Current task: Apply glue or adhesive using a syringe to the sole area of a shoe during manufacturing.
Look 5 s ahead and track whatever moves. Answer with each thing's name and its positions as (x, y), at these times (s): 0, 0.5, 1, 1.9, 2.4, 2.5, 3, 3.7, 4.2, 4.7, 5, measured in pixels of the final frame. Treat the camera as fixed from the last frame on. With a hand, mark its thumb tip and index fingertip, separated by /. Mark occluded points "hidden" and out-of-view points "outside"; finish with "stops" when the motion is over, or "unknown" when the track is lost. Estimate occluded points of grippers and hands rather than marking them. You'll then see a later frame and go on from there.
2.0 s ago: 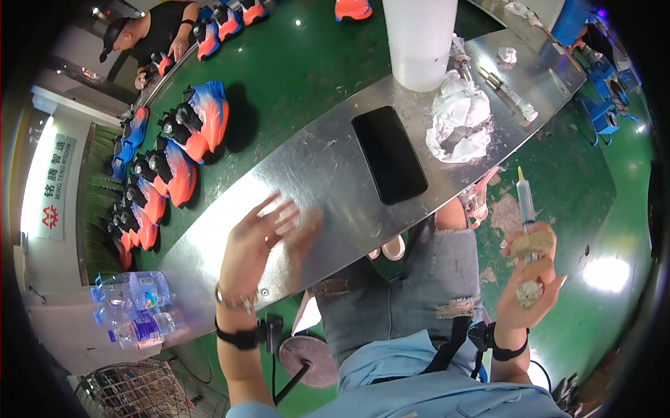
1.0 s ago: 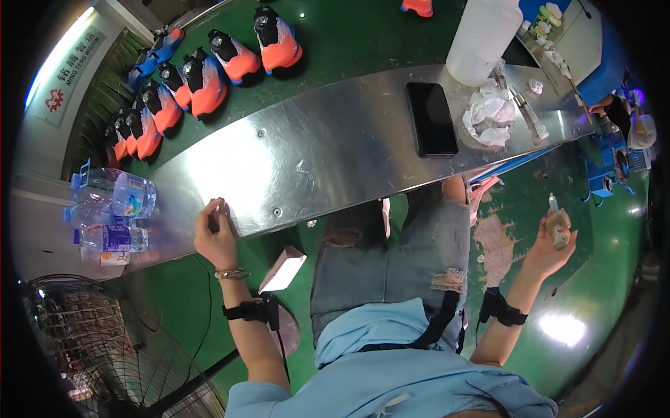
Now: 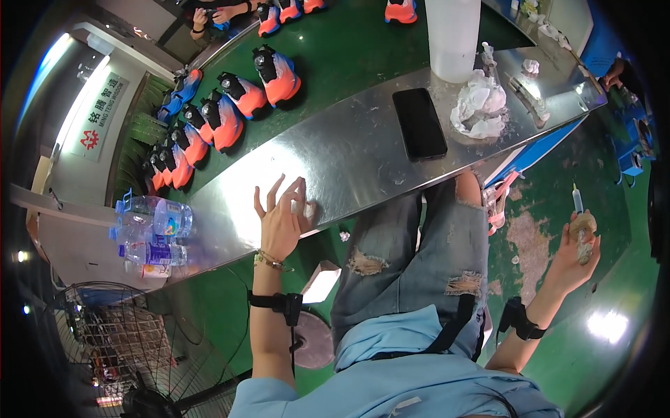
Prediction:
glue syringe held with a sponge pad: (580, 212) (556, 180) (548, 165) (539, 155) (547, 164) (547, 166) (549, 169) (564, 170) (561, 166) (564, 166) (561, 159)
left hand: (288, 211)/(297, 200) (288, 215)/(300, 201) (287, 218)/(297, 205) (277, 215)/(283, 191) (283, 207)/(299, 191) (283, 208)/(297, 192) (284, 209)/(292, 184) (288, 203)/(295, 175) (293, 205)/(298, 177) (301, 206)/(305, 180) (325, 215)/(314, 182)
right hand: (597, 241)/(589, 235) (579, 205)/(568, 200) (576, 190)/(563, 190) (567, 177)/(554, 181) (572, 189)/(561, 192) (572, 192)/(561, 194) (572, 193)/(562, 187) (584, 201)/(575, 182) (584, 192)/(574, 192) (588, 191)/(576, 191) (588, 186)/(574, 186)

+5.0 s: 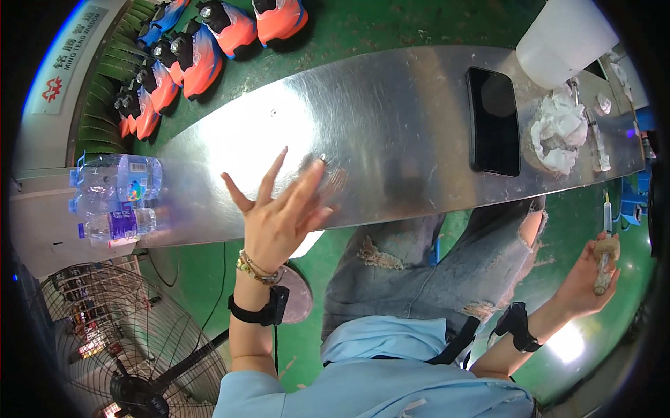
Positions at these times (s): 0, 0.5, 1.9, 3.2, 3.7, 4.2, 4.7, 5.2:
left hand: (334, 212)/(326, 166) (349, 236)/(349, 183) (325, 210)/(319, 159) (318, 179)/(315, 150) (304, 175)/(295, 139) (302, 182)/(292, 141) (321, 194)/(317, 153) (345, 230)/(339, 182)

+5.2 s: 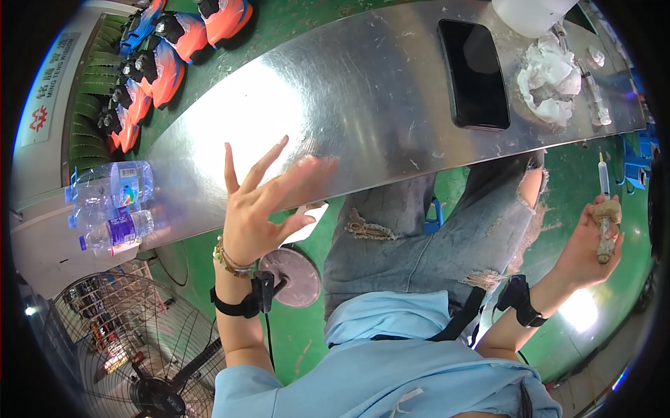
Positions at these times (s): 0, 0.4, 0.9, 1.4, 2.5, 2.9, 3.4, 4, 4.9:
glue syringe held with a sponge pad: (605, 190) (604, 194) (601, 191) (599, 216) (604, 161) (579, 153) (594, 202) (602, 174) (610, 219)
orange and blue sneaker: hidden hidden hidden outside outside outside outside (329, 70) (540, 340)
left hand: (315, 208)/(302, 160) (326, 201)/(310, 147) (343, 209)/(318, 135) (572, 107)/(608, 78) outside outside outside (268, 148)/(287, 140) (423, 161)/(380, 15)
right hand: (620, 233)/(610, 225) (619, 235)/(610, 223) (614, 238)/(605, 232) (604, 263)/(590, 262) (617, 224)/(593, 218) (598, 208)/(566, 212) (598, 271)/(567, 260) (607, 231)/(578, 220) unknown

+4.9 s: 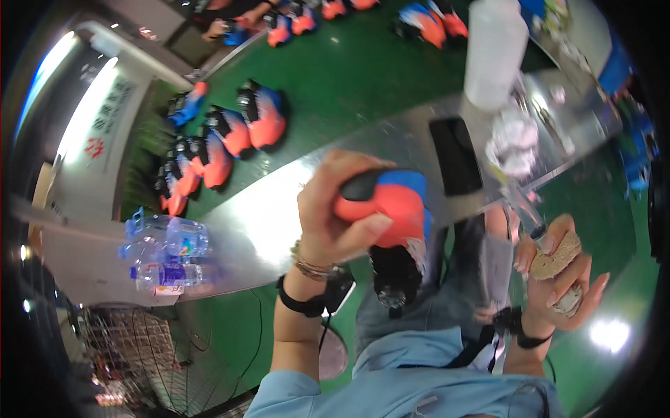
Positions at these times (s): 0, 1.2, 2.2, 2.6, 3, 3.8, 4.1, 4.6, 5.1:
glue syringe held with a sponge pad: (536, 228) (473, 229) (453, 250) (452, 223) (446, 218) (461, 264) (495, 279) (505, 270) (502, 254)
orange and blue sneaker: (393, 230) (378, 189) (337, 202) (343, 194) (346, 211) (388, 231) (411, 221) (424, 210) (431, 187)
left hand: (393, 221)/(374, 164) (323, 153)/(328, 105) (297, 170)/(327, 170) (287, 144)/(305, 144) (269, 231)/(278, 231) (396, 304)/(410, 273) (435, 270)/(448, 233) (461, 240)/(467, 204) (461, 201)/(469, 182)
right hand: (613, 279)/(551, 300) (583, 236)/(520, 265) (539, 243)/(493, 294) (516, 234)/(479, 283) (507, 229)/(469, 272) (542, 261)/(494, 320) (577, 285)/(519, 347) (577, 305)/(512, 349) (551, 323)/(496, 325)

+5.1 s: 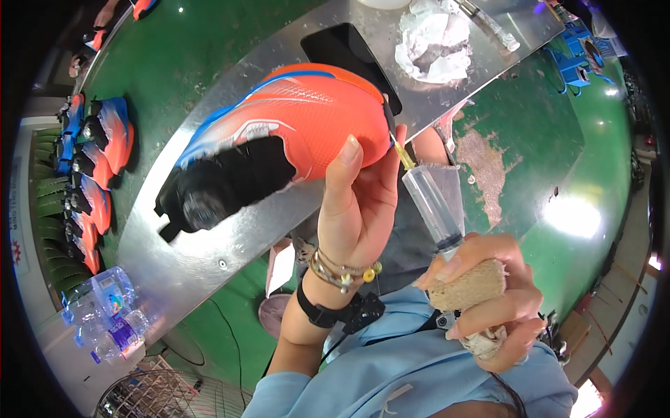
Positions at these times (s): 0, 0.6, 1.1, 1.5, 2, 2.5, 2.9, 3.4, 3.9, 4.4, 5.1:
glue syringe held with a sponge pad: (438, 217) (430, 220) (535, 115) (490, 72) (506, 88) (511, 73) (472, 92) (444, 183) (382, 192) (335, 209) (351, 210)
orange and blue sneaker: (283, 141) (303, 98) (120, 99) (119, 103) stops
orange and blue sneaker: hidden outside outside outside outside (168, 118) (223, 209) (245, 199) (223, 191) (202, 198) (198, 195)
left hand: (342, 144)/(355, 106) (329, 120)/(357, 109) (132, 118)/(145, 112) (231, 8)/outside outside (91, 66)/(82, 68) (116, 229)/(106, 159) (212, 276)/(129, 125) (130, 277)/(109, 101) (88, 211)/(68, 144) (72, 157)/(73, 139)
right hand: (540, 334)/(453, 330) (498, 324)/(451, 316) (570, 185)/(526, 192) (515, 97)/(488, 115) (541, 132)/(506, 145) (532, 119)/(502, 130) (498, 100)/(472, 125) (628, 152)/(567, 324) unknown

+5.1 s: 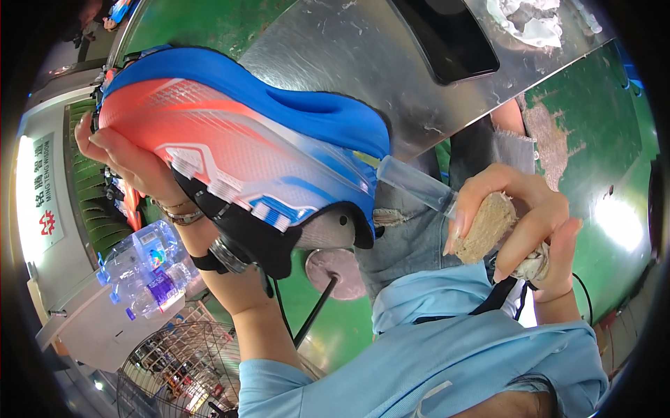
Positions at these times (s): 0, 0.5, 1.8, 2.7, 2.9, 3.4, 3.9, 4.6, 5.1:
glue syringe held with a sponge pad: (429, 190) (413, 140) (506, 233) (535, 217) (534, 212) (505, 220) (504, 219) (630, 109) (579, 86)
orange and blue sneaker: (246, 152) (264, 116) (340, 173) (393, 126) (403, 108) (483, 132) (471, 77) (370, 44) (165, 37)
left hand: (90, 132)/(94, 111) (160, 121)/(168, 110) (397, 248)/(416, 169) (451, 132)/(436, 53) (439, 100)/(458, 52) (406, 73)/(441, 56) (399, 78)/(440, 61) (375, 55)/(415, 47) (203, 82)/(207, 64)
right hand: (609, 218)/(498, 280) (549, 164)/(476, 240) (641, 281)/(552, 360) unknown

